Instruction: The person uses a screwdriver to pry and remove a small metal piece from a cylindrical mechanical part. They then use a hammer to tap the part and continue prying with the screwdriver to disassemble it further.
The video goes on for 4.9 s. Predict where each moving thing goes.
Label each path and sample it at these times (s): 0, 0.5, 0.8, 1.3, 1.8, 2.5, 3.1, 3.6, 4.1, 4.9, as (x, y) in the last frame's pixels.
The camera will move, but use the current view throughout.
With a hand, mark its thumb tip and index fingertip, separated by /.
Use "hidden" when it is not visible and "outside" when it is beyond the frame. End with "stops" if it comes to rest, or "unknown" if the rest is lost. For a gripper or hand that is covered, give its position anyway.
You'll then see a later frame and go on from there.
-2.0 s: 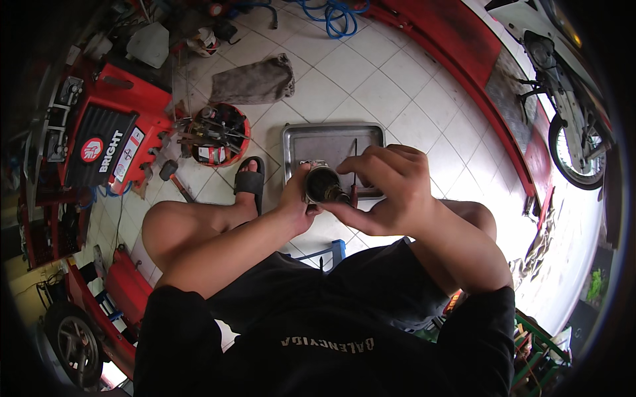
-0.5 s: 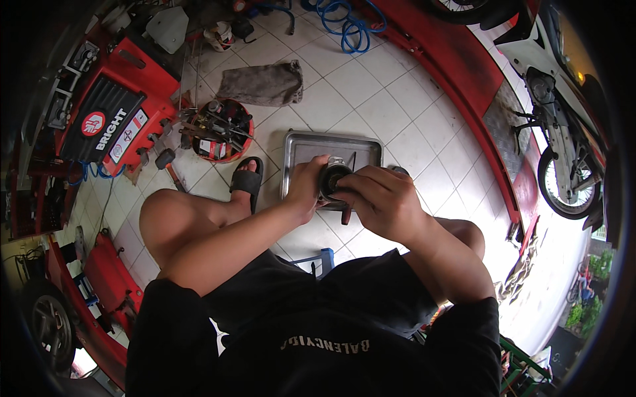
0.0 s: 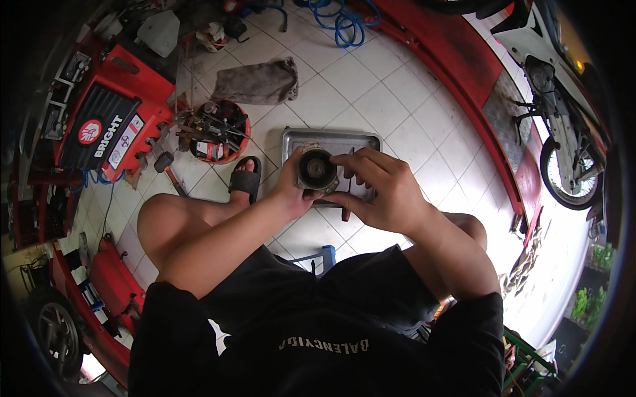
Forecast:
cylindrical starter motor housing with shaft: (317, 170) (327, 182) (331, 186) (331, 207) (330, 215) (329, 185) (330, 190) stops
left hand: (304, 147)/(324, 161) (320, 150)/(337, 165) (322, 156)/(334, 170) (341, 177)/(335, 197) (345, 186)/(342, 201) (320, 148)/(338, 155) (319, 149)/(342, 156) stops
right hand: (336, 200)/(338, 162) (335, 202)/(338, 174) (340, 205)/(340, 182) (351, 220)/(338, 202) (350, 227)/(339, 210) (338, 211)/(332, 145) (344, 211)/(335, 153) stops

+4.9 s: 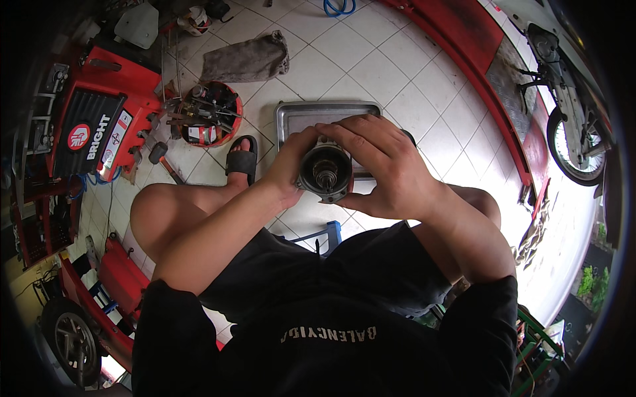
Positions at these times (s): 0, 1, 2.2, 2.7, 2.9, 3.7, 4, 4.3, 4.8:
cylindrical starter motor housing with shaft: (325, 171) (326, 171) (323, 123) (321, 125) (321, 123) (328, 146) stops
left hand: (310, 125)/(339, 129) (317, 126)/(341, 138) (296, 106)/(319, 120) (305, 111)/(317, 125) (304, 108)/(316, 123) (325, 162)/(331, 118) (326, 162)/(331, 119) unknown
right hand: (341, 192)/(327, 126) (340, 190)/(329, 127) (351, 146)/(344, 107) (350, 150)/(345, 116) (347, 149)/(343, 115) (337, 155)/(337, 97) (339, 158)/(337, 114) stops

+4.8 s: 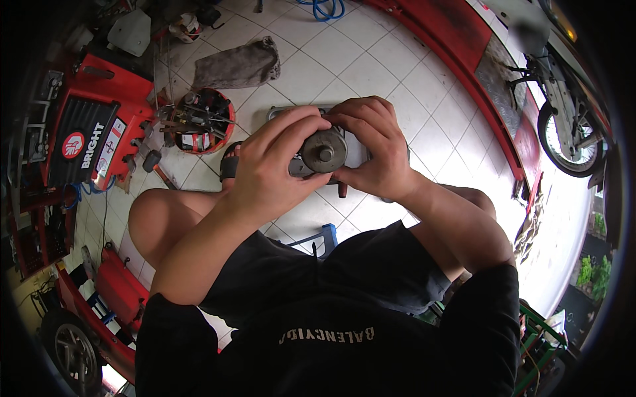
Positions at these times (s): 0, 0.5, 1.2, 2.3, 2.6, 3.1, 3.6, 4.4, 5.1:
cylindrical starter motor housing with shaft: (324, 151) (333, 140) (325, 156) (338, 165) (341, 164) (340, 165) (341, 164) (350, 159) (247, 84)
left hand: (321, 166)/(326, 125) (345, 184)/(328, 99) (330, 181)/(331, 158) (338, 180)/(334, 129) stops
right hand: (334, 163)/(331, 119) (351, 153)/(350, 114) (340, 163)/(316, 154) (358, 179)/(364, 142) (356, 178)/(359, 149) (353, 175)/(364, 148) (354, 174)/(377, 123) (354, 177)/(384, 124) (415, 115)/(397, 76)

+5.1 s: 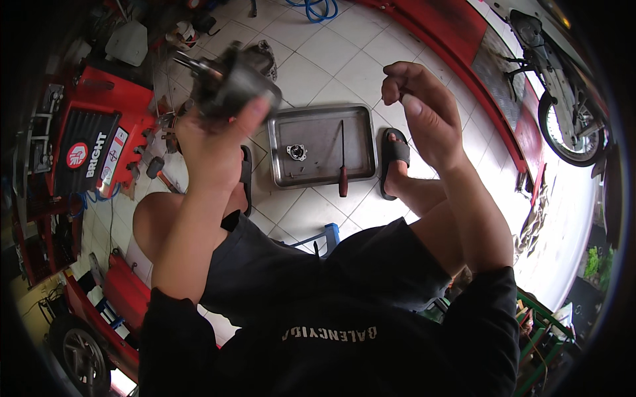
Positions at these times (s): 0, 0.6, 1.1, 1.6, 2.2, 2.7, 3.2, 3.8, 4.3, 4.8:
cylindrical starter motor housing with shaft: (238, 91) (185, 94) (216, 88) (264, 83) (314, 102) (307, 103) (292, 113) (297, 152) (293, 137) (300, 150)
cast metal motor end cover: (297, 152) (297, 152) (303, 118) (317, 46) (368, 38) (339, 45) (320, 73) (329, 141) (330, 116) (338, 131)
left hand: (258, 108)/(247, 83) (185, 84)/(193, 86) (222, 83)/(230, 83) (275, 97)/(272, 84) (325, 126)/(320, 100) (321, 126)/(312, 101) (313, 132)/(303, 104) (305, 182)/(311, 144) (309, 156)/(307, 113) (314, 173)/(309, 142)
right hand: (402, 112)/(384, 74) (330, 171)/(325, 152) (298, 162)/(296, 141) (313, 69)/(315, 49) (396, 38)/(357, 33) (354, 66)/(344, 39) (337, 117)/(330, 52) (365, 169)/(325, 115) (355, 151)/(321, 94) (367, 159)/(328, 105)

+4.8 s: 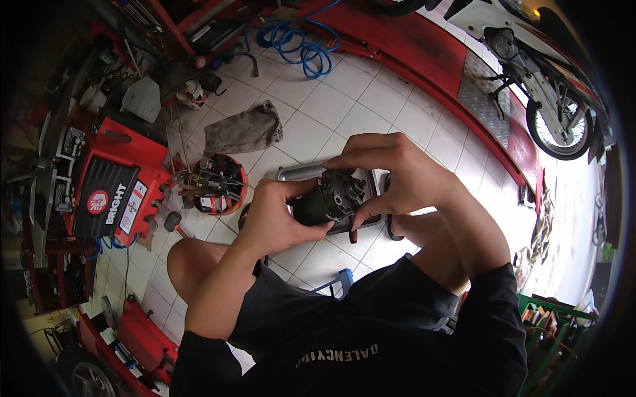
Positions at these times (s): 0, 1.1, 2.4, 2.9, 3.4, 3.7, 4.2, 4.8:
left hand: (326, 225)/(319, 199) (332, 229)/(325, 204) (331, 216)/(327, 175) (324, 214)/(319, 173) (334, 223)/(324, 193) (332, 232)/(329, 191) (330, 226)/(330, 181) (331, 230)/(331, 188)
right hand: (367, 209)/(333, 171) (361, 220)/(336, 172) (373, 216)/(348, 161) (355, 231)/(349, 168) (373, 226)/(348, 148) (371, 226)/(347, 170) (362, 226)/(345, 171) (366, 228)/(347, 174)

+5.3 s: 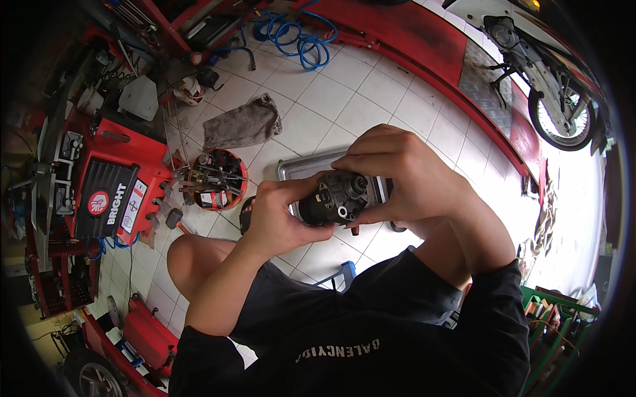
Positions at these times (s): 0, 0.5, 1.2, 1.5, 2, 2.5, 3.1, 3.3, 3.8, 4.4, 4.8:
cylindrical starter motor housing with shaft: (315, 207) (322, 204) (306, 202) (308, 204) (313, 207) (312, 206) (314, 198) (313, 193) (315, 200) (303, 156) (325, 128)
cast metal motor end cover: (343, 195) (341, 183) (326, 198) (324, 209) (324, 221) (323, 217) (317, 171) (303, 158) (322, 166) (326, 142) (303, 152)
left hand: (329, 224)/(327, 182) (334, 222)/(326, 199) (331, 221)/(327, 173) (326, 229)/(327, 173) (325, 235)/(328, 185) (326, 233)/(328, 181) (330, 216)/(328, 187) (314, 199)/(326, 179) (311, 203)/(324, 193) (256, 140)/(303, 192) (275, 170)/(309, 164)
right hand: (369, 213)/(344, 166) (357, 214)/(343, 160) (357, 219)/(330, 142) (356, 222)/(328, 151) (354, 233)/(327, 185) (353, 230)/(327, 183) (350, 204)/(330, 153) (350, 194)/(334, 144) (353, 186)/(367, 170) (332, 169)/(339, 181) (337, 165)/(341, 186)

